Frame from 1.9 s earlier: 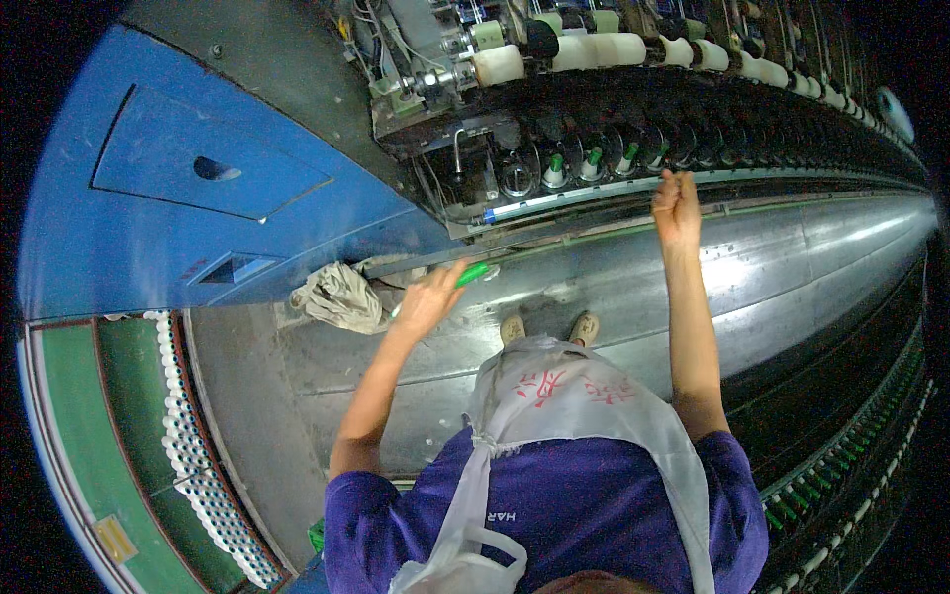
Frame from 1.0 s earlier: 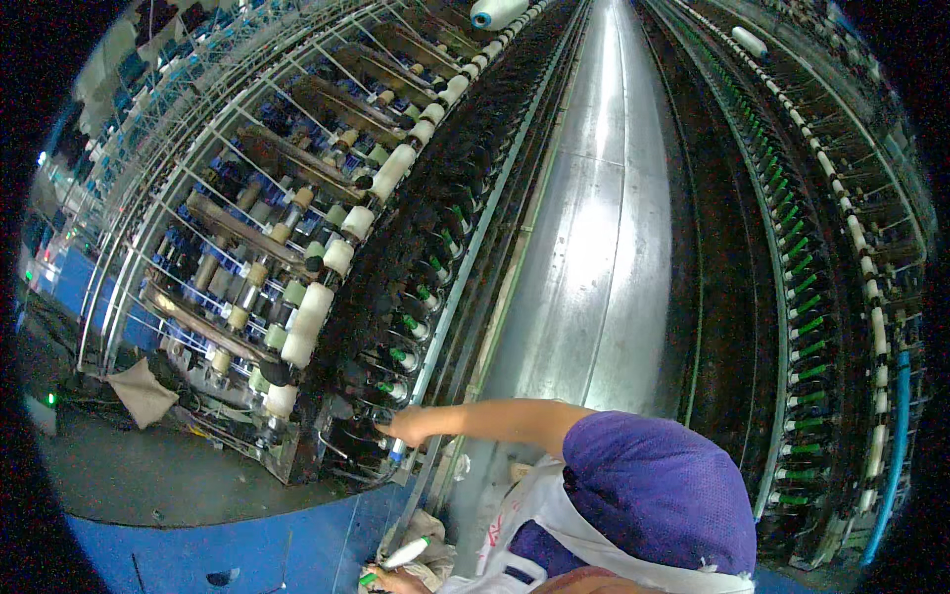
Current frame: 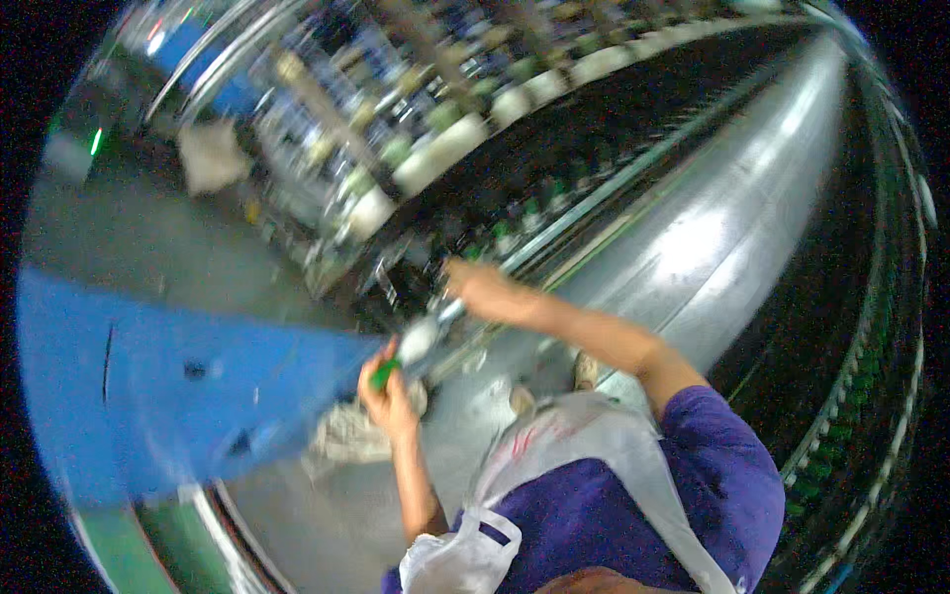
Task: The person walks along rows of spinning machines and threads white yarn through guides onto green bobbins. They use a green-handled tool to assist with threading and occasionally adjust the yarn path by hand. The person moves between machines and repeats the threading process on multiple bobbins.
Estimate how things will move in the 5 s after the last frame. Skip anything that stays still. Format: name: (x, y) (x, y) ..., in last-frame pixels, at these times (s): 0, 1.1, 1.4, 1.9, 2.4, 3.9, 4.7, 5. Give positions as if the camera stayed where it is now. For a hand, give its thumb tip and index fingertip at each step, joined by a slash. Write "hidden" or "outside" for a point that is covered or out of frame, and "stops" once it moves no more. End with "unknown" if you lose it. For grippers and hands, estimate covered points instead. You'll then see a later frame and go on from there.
green bobbin with white yarn: (405, 352) (446, 275) (442, 282) (442, 282) (442, 282) (442, 282) (423, 301) (510, 342)
left hand: (395, 372)/(375, 360) (454, 275)/(439, 266) (471, 328)/(453, 314) (498, 372)/(490, 363) (495, 400)/(491, 390) (472, 321)/(456, 307) (405, 271)/(400, 265) (457, 308)/(451, 299)
right hand: (467, 296)/(459, 291) (380, 246)/(384, 251) (444, 245)/(448, 243) (363, 209)/(365, 202) (360, 174)/(366, 161) (612, 369)/(609, 364) (548, 345)/(542, 324) (517, 361)/(513, 335)

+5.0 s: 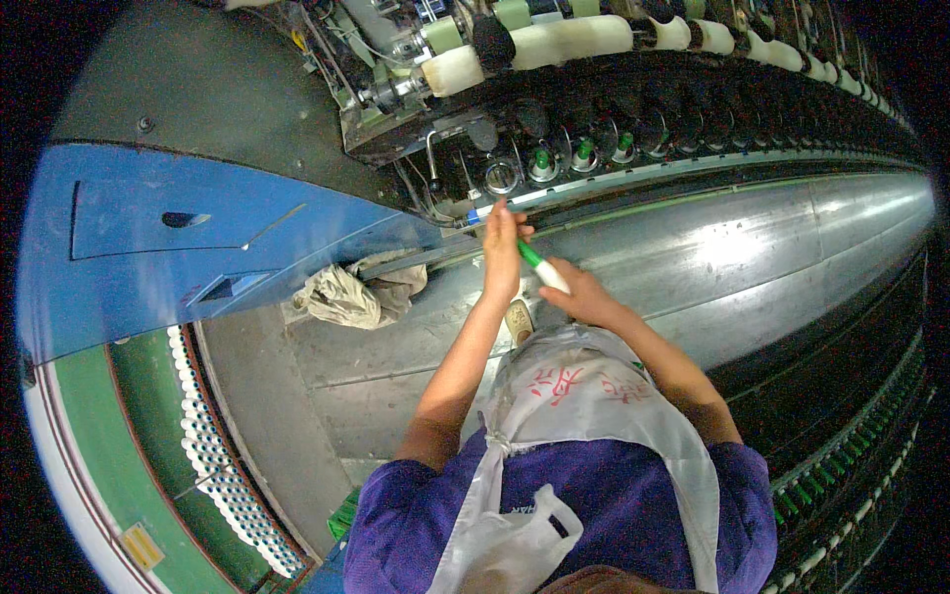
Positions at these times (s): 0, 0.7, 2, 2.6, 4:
green bobbin with white yarn: (545, 269) (581, 270) (573, 190) outside outside
left hand: (503, 212)/(498, 198) (503, 210)/(482, 173) (509, 185)/(514, 185) (476, 235)/(480, 232) (630, 415)/(624, 411)
right hand: (544, 291)/(549, 262) (581, 293)/(588, 269) (599, 221)/(600, 181) (599, 44)/(581, 4) (641, 457)/(636, 455)

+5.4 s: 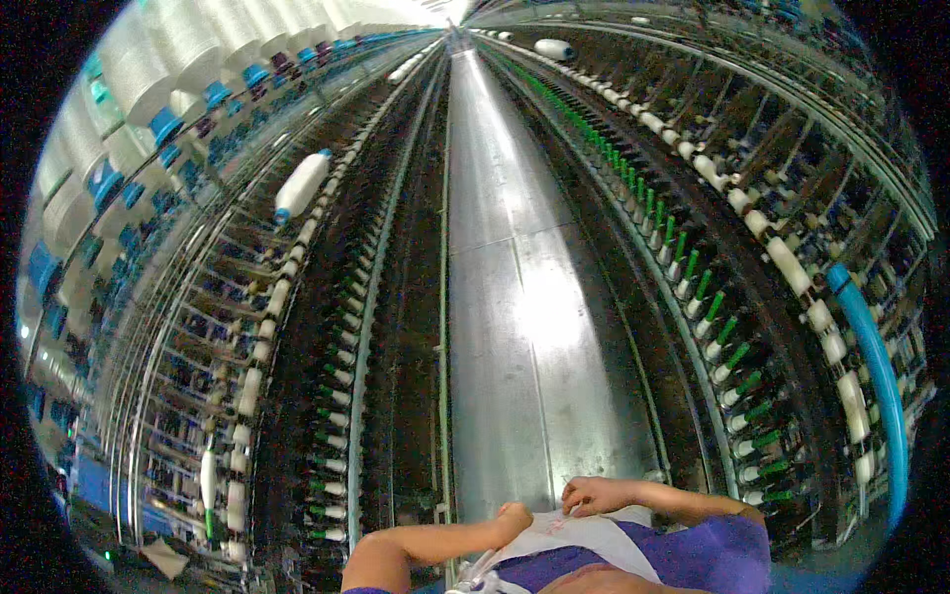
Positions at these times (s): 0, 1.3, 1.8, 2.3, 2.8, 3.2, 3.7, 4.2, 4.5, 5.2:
green bobbin with white yarn: (208, 487) (208, 487) (208, 487) (208, 487) (208, 487) (208, 487) (208, 487) (208, 487) (208, 487) (270, 565)
left hand: (502, 527)/(507, 523) outside outside outside outside/(333, 588) (371, 592)/(378, 575) (447, 588)/outside (355, 565)/(356, 557) (246, 504)/(238, 500) (253, 575)/(258, 550)
right hand: (573, 517)/(565, 516) (433, 557)/(432, 554) outside outside outside (376, 565)/(368, 565) (366, 550)/(358, 550) (370, 561)/(361, 561) (410, 576)/(419, 580) (432, 572)/(433, 571)

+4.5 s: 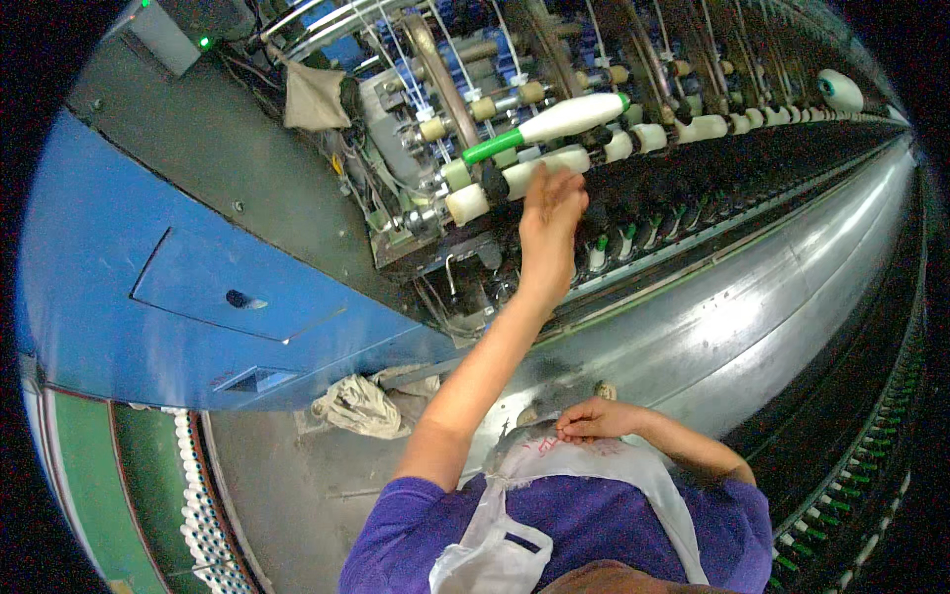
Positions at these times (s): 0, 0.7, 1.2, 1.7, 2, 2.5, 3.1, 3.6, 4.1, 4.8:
green bobbin with white yarn: (546, 126) (496, 283) (492, 342) (513, 350) (445, 394) (368, 416) (358, 396) (436, 337) (506, 286) (510, 289)
left hand: (570, 197)/(549, 169) (456, 269)/(498, 242) (458, 350)/(481, 303) (526, 371)/(498, 326) (449, 406)/(447, 377) (350, 398)/(354, 400) (351, 384)/(335, 382) (421, 343)/(413, 325) (511, 281)/(499, 275) (531, 377)/(526, 368)
right hand: (566, 430)/(560, 435) (564, 431)/(562, 425) (482, 341)/(501, 334) (534, 313)/(536, 313) (629, 264)/(620, 272) (525, 318)/(523, 313) (520, 303)/(517, 297) (509, 287)/(507, 283) (515, 232)/(503, 237) (491, 279)/(503, 281)

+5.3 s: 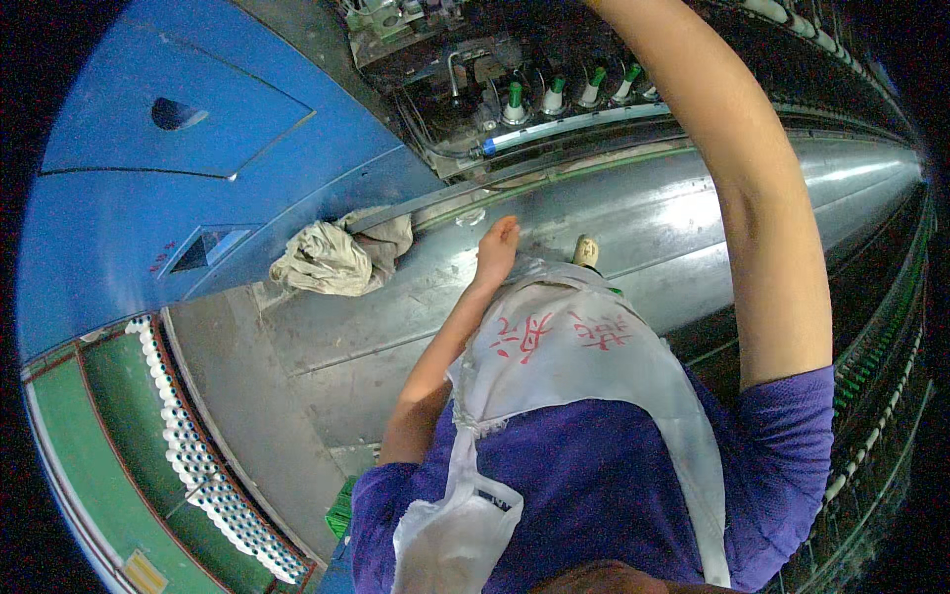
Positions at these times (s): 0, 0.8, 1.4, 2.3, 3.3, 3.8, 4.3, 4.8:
left hand: (517, 228)/(513, 219) (615, 216)/(612, 215) (651, 179)/(641, 177) (810, 180)/(804, 176) (859, 172)/(855, 169) (871, 162)/(868, 160) (880, 166)/(878, 163) (881, 157)/(879, 155)
right hand: outside (673, 323)/(673, 318) (756, 281)/(756, 276) (839, 282)/(836, 283) (872, 249)/(870, 250) (881, 241)/(880, 242) (889, 227)/(888, 229) (896, 214)/(896, 215)

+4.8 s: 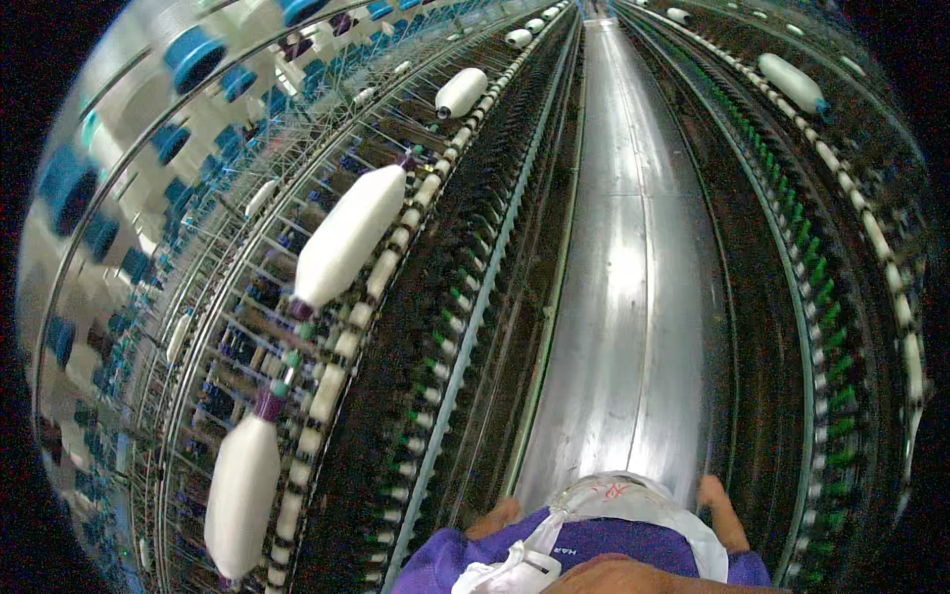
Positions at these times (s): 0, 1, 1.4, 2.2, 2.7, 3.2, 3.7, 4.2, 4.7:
left hand: (519, 501)/(516, 501) (577, 258)/(574, 261) (611, 148)/(610, 151) (603, 110)/(601, 113) (605, 101)/(604, 104) (601, 77)/(599, 79) (603, 66)/(602, 69) (594, 58)/(593, 60) (597, 46)/(596, 48)
right hand: (697, 489)/(700, 488) (695, 219)/(698, 222) (719, 220)/(723, 223) (688, 140)/(691, 143) (656, 82)/(657, 85) (657, 80)/(659, 82) (646, 62)/(648, 63) (638, 55)/(639, 56) (635, 48)/(636, 49)

